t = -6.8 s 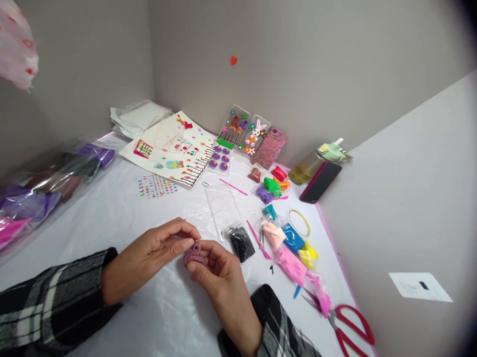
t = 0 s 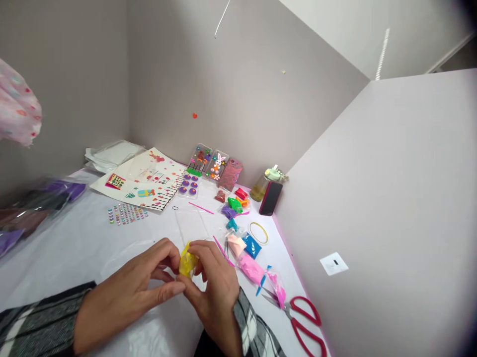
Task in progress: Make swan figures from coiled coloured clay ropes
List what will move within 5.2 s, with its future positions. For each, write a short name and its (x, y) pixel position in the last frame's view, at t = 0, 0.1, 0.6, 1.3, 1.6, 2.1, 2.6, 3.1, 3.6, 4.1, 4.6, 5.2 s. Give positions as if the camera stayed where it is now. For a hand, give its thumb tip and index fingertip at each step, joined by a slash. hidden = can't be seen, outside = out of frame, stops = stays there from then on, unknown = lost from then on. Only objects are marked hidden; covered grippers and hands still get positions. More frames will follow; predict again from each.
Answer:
bag of yellow clay: (187, 262) (195, 259) (228, 231) stops
bag of orange clay: (244, 202) (244, 202) (242, 201) (224, 223) (176, 254) (173, 257) (174, 258) (173, 259) (174, 259) (174, 261) (176, 263) (206, 266)
left hand: (183, 282)/(178, 279) (181, 271)/(172, 275) (165, 252)/(161, 258) (161, 251)/(163, 253) (160, 253)/(162, 249) (159, 255)/(161, 253) (160, 258)/(160, 259) (161, 256)/(157, 258) (159, 257)/(158, 258) (154, 251)/(157, 256) (158, 254)/(158, 260) (151, 234)/(155, 235)
right hand: (180, 277)/(182, 262) (199, 263)/(196, 254) (242, 204)/(243, 202) (223, 227)/(228, 205) (174, 268)/(186, 247) (177, 270)/(183, 249) (176, 265)/(185, 252) (175, 266)/(178, 258) (176, 263)/(179, 258) (173, 266)/(176, 258) (173, 268)/(176, 258) (209, 270)/(201, 255)

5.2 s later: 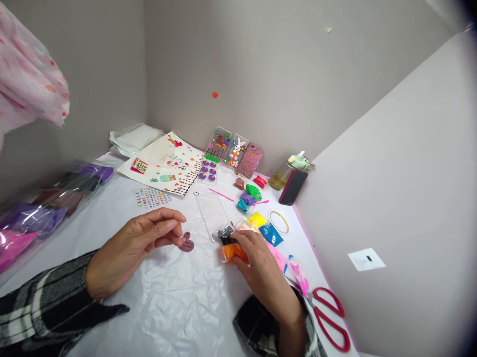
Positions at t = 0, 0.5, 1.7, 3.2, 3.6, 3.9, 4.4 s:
bag of orange clay: (233, 253) (240, 263) (240, 263) hidden hidden (232, 261) (220, 266)
tiny orange clay piece: hidden hidden hidden (192, 254) (197, 253) (200, 252) (204, 258)
left hand: (182, 220)/(185, 221) (184, 218)/(179, 222) (185, 228)/(170, 259) (199, 255)/(199, 258) (199, 259)/(205, 262) (198, 252)/(200, 257) (200, 256)/(202, 263)
right hand: (234, 257)/(227, 242) (180, 262)/(191, 248) (187, 251)/(185, 245) (214, 252)/(215, 259) (201, 256)/(197, 267) (226, 254)/(224, 245) (217, 272)/(218, 262)

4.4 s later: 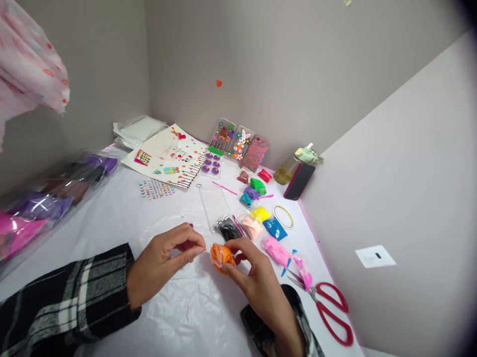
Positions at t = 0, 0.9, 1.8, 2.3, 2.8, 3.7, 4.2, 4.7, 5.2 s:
mauve clay swan figure: (187, 231) (187, 231) (184, 238) (186, 240) stops
bag of orange clay: (222, 257) (244, 259) stops
tiny orange clay piece: (206, 249) hidden (178, 214) (183, 225) (184, 227) (187, 231) stops
left hand: (202, 247)/(204, 253) (190, 227)/(184, 233) (179, 215)/(177, 213) (181, 221)/(181, 227) (184, 226)/(185, 232) (186, 231)/(186, 234) (187, 232)/(185, 236) stops
right hand: (219, 263)/(220, 254) (242, 266)/(241, 247) (183, 247)/(184, 232) (183, 252)/(189, 240) (188, 240)/(190, 238) (187, 243)/(189, 237) (186, 244)/(189, 237) (189, 240)/(188, 237) (187, 240)/(186, 240)

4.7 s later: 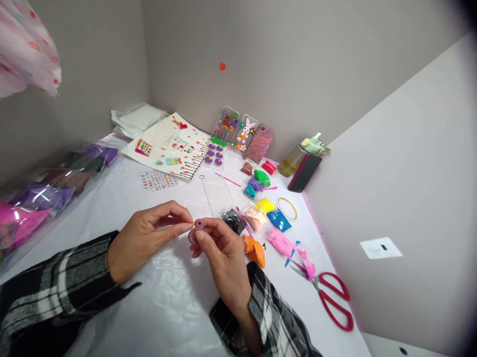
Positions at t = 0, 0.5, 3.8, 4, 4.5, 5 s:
left hand: (193, 224)/(190, 228) (194, 225)/(191, 230) (184, 227)/(191, 228) stops

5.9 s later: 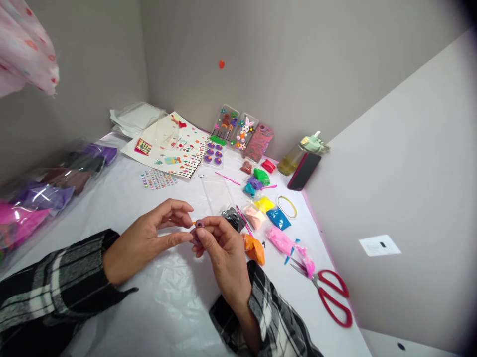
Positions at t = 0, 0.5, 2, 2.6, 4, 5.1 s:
mauve clay swan figure: (198, 231) (189, 221) (190, 227) stops
tiny orange clay piece: (195, 223) (183, 209) (187, 215) (186, 214) (187, 216) (182, 223)
left hand: (193, 232)/(191, 214) (186, 218)/(186, 208) (191, 227)/(190, 216) (190, 223)/(189, 213) (191, 227)/(191, 216) (186, 230)/(184, 219)
right hand: (196, 228)/(197, 228) (204, 229)/(203, 219) (201, 236)/(196, 237) (203, 234)/(200, 233) (202, 235)/(199, 237) (203, 234)/(202, 224)

